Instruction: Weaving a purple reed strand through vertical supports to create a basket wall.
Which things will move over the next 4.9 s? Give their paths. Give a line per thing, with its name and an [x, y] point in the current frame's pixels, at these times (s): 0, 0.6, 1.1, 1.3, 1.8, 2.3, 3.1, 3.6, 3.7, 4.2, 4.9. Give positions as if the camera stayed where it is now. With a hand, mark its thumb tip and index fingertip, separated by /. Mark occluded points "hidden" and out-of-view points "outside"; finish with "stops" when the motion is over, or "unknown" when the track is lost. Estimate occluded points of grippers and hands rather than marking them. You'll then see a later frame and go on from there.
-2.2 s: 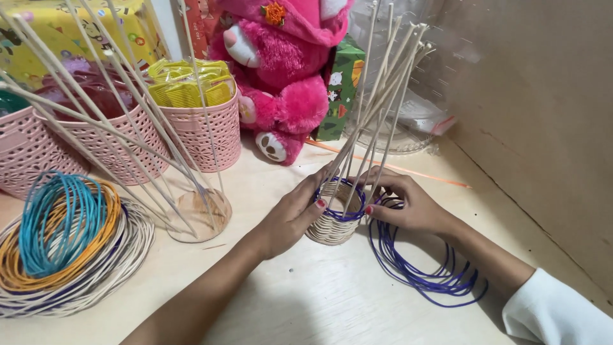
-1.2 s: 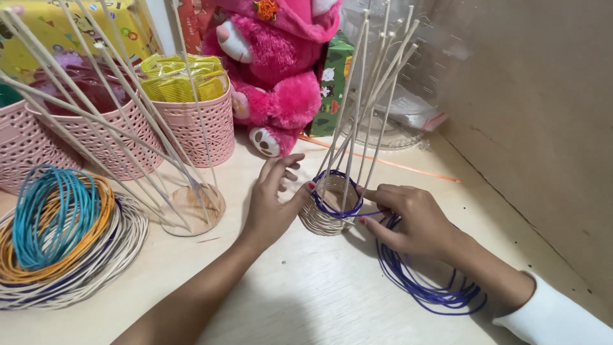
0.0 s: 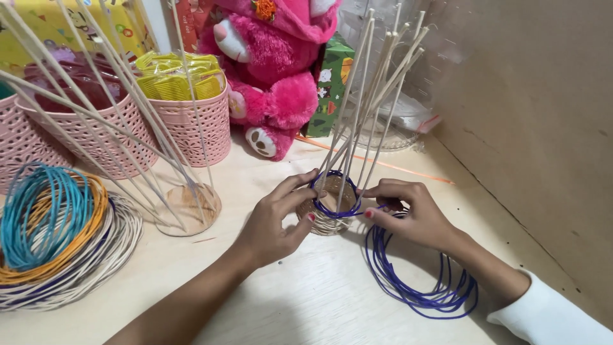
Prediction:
small woven basket with upright reed spokes: [331, 204] [336, 216] [339, 218] [340, 218] [339, 217] [336, 217] [338, 209] [330, 207] [331, 207] [344, 203] [356, 209]
coil of purple reed: [420, 266] [411, 266] [411, 266] [411, 266] [411, 266] [411, 266] [447, 291] [449, 297] [448, 298] [489, 290] [510, 302]
left hand: [308, 221]/[320, 204] [339, 236]/[325, 208] [339, 237]/[331, 184] [340, 240]/[333, 188] [345, 230]/[334, 183] [335, 229]/[331, 184] [355, 262]/[339, 273] [365, 289]/[359, 223] [366, 277]/[352, 212] [364, 259]/[348, 207] [369, 201]/[377, 162]
right hand: [363, 212]/[361, 200] [404, 171]/[385, 156] [370, 188]/[353, 180] [369, 188]/[351, 179] [368, 189]/[351, 178] [394, 206]/[392, 207] [381, 242]/[383, 244] [378, 229]/[368, 228] [377, 227]/[365, 222] [404, 150]/[443, 65] [402, 129]/[385, 39]

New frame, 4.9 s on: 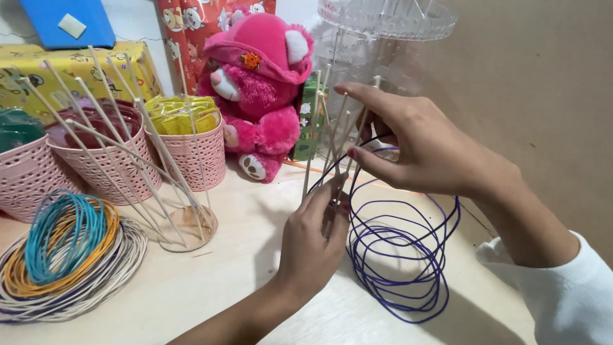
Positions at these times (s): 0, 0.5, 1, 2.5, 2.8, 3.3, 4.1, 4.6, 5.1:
small woven basket with upright reed spokes: [330, 218] [338, 234] [336, 237] [322, 217] [336, 215] [342, 214] [348, 230] stops
coil of purple reed: [398, 254] [401, 250] [400, 249] [391, 251] [400, 252] [404, 249] [413, 260] stops
left hand: [339, 210]/[343, 178] [335, 207]/[345, 189] [330, 203]/[342, 192] [310, 197]/[308, 179] [317, 214]/[327, 198] [339, 221]/[329, 175] [341, 234]/[340, 196] [340, 241]/[337, 204] [341, 239]/[336, 214]
right hand: [351, 150]/[332, 87] [376, 135]/[335, 91] [393, 88]/[380, 107] [370, 206]/[368, 205] [385, 211]/[388, 206] [376, 220]/[387, 210] [369, 231]/[362, 197] [375, 232]/[359, 204] [372, 237]/[358, 200]

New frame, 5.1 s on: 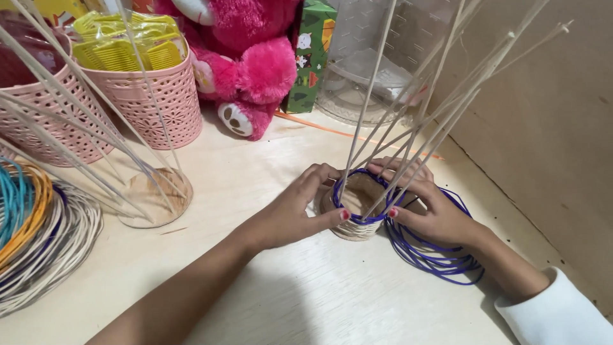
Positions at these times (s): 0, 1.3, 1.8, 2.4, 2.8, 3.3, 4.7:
small woven basket with upright reed spokes: [355, 204] [364, 205] [362, 202] [372, 208] [374, 206] [381, 198] [369, 186]
coil of purple reed: [431, 240] [437, 281] [436, 276] [434, 275] [436, 275] [444, 260] [452, 224]
left hand: [349, 216]/[342, 183] [393, 243]/[396, 179] [429, 232]/[419, 152] [423, 224]/[414, 139] [449, 227]/[480, 157] [383, 192]/[445, 132] [382, 213]/[415, 168]
right hand: [384, 211]/[369, 165] [373, 215]/[398, 211] [396, 214]/[386, 197] [363, 214]/[387, 201] [361, 215]/[378, 205] [452, 202]/[448, 181] [430, 184]/[422, 181]

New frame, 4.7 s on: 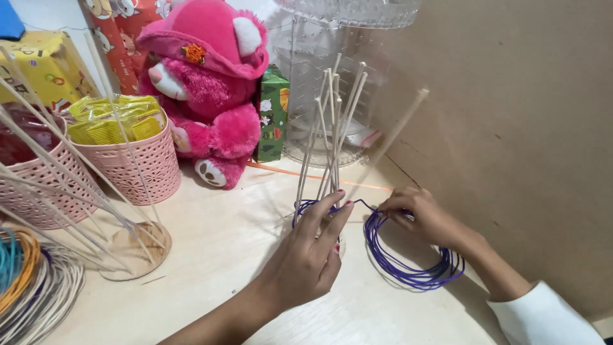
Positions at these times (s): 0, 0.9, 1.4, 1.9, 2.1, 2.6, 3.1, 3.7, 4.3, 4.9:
coil of purple reed: [413, 249] [368, 208] [369, 210] [404, 229] [404, 229] [404, 229] [404, 229] [404, 229] [406, 235] [403, 235]
left hand: [332, 244]/[351, 205] [301, 203]/[278, 171] [308, 218]/[303, 190] [312, 227]/[309, 194] [312, 235]/[308, 198] [313, 239]/[309, 196] [306, 228]/[302, 191] [292, 217]/[287, 189] [312, 229]/[326, 195] [318, 242]/[328, 251]
right hand: [384, 215]/[377, 213] [338, 213]/[340, 214] [336, 223]/[342, 222] [338, 225]/[327, 201] [336, 231]/[325, 197] [338, 232]/[331, 215] [340, 234]/[333, 198] [339, 233]/[343, 206] [331, 237]/[357, 227] [334, 250]/[341, 215]

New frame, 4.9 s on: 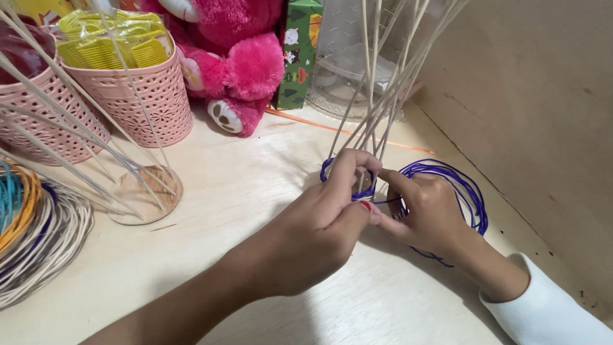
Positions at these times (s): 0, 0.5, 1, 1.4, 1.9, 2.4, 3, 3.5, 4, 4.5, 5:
small woven basket with upright reed spokes: [352, 186] [354, 187] [350, 186] [339, 185] [348, 194] [346, 183] [355, 195] [353, 195] [354, 197] stops
coil of purple reed: [441, 203] [441, 201] [440, 203] [439, 207] [442, 214] [440, 214] [434, 218] [433, 218] [450, 194] [449, 194] [429, 184]
left hand: [359, 206]/[367, 217] [351, 193]/[365, 179] [363, 217]/[370, 169] [385, 242]/[367, 184] [379, 219]/[364, 155] [375, 207]/[375, 163] [387, 213]/[366, 150] [398, 225]/[373, 156] [395, 223]/[368, 156] [391, 224]/[366, 158] [385, 206]/[369, 142]
right hand: [364, 214]/[375, 176] [364, 203]/[375, 174] [361, 202]/[377, 177] [366, 199]/[367, 169] [368, 198]/[369, 179] [366, 200]/[373, 177] [366, 208]/[375, 147] [366, 207]/[378, 141] [474, 151]/[497, 43] [507, 109]/[479, 59] [520, 63]/[474, 66]

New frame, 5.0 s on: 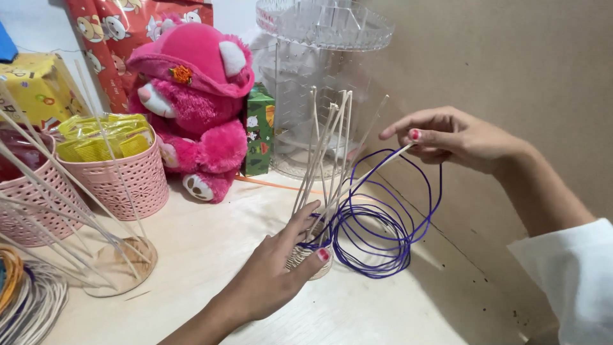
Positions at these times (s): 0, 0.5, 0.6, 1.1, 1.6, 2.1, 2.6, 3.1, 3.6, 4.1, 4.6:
small woven basket with upright reed spokes: [310, 247] [315, 241] [313, 241] [307, 240] [306, 245] [298, 253] [294, 257] stops
coil of purple reed: [377, 230] [375, 244] [376, 244] [372, 247] [371, 236] [367, 236] [341, 215] [358, 208] [368, 205] [372, 205] [374, 195]
left hand: [327, 251]/[317, 200] [308, 244]/[317, 214] [300, 243]/[310, 206] [285, 229]/[268, 186] [307, 239]/[299, 193] [312, 241]/[290, 221] [311, 237]/[298, 222] [310, 241]/[288, 232] [297, 254]/[295, 222] [302, 262]/[300, 212] [290, 263]/[297, 203]
right hand: [410, 139]/[383, 140] [375, 209]/[367, 218] [374, 211]/[368, 217] [352, 248]/[361, 251] [354, 252]/[365, 254] [357, 257]/[360, 260] [333, 220]/[326, 201] [330, 233]/[328, 238] [328, 265]/[335, 267] [325, 254]/[315, 248] [328, 256]/[313, 253]

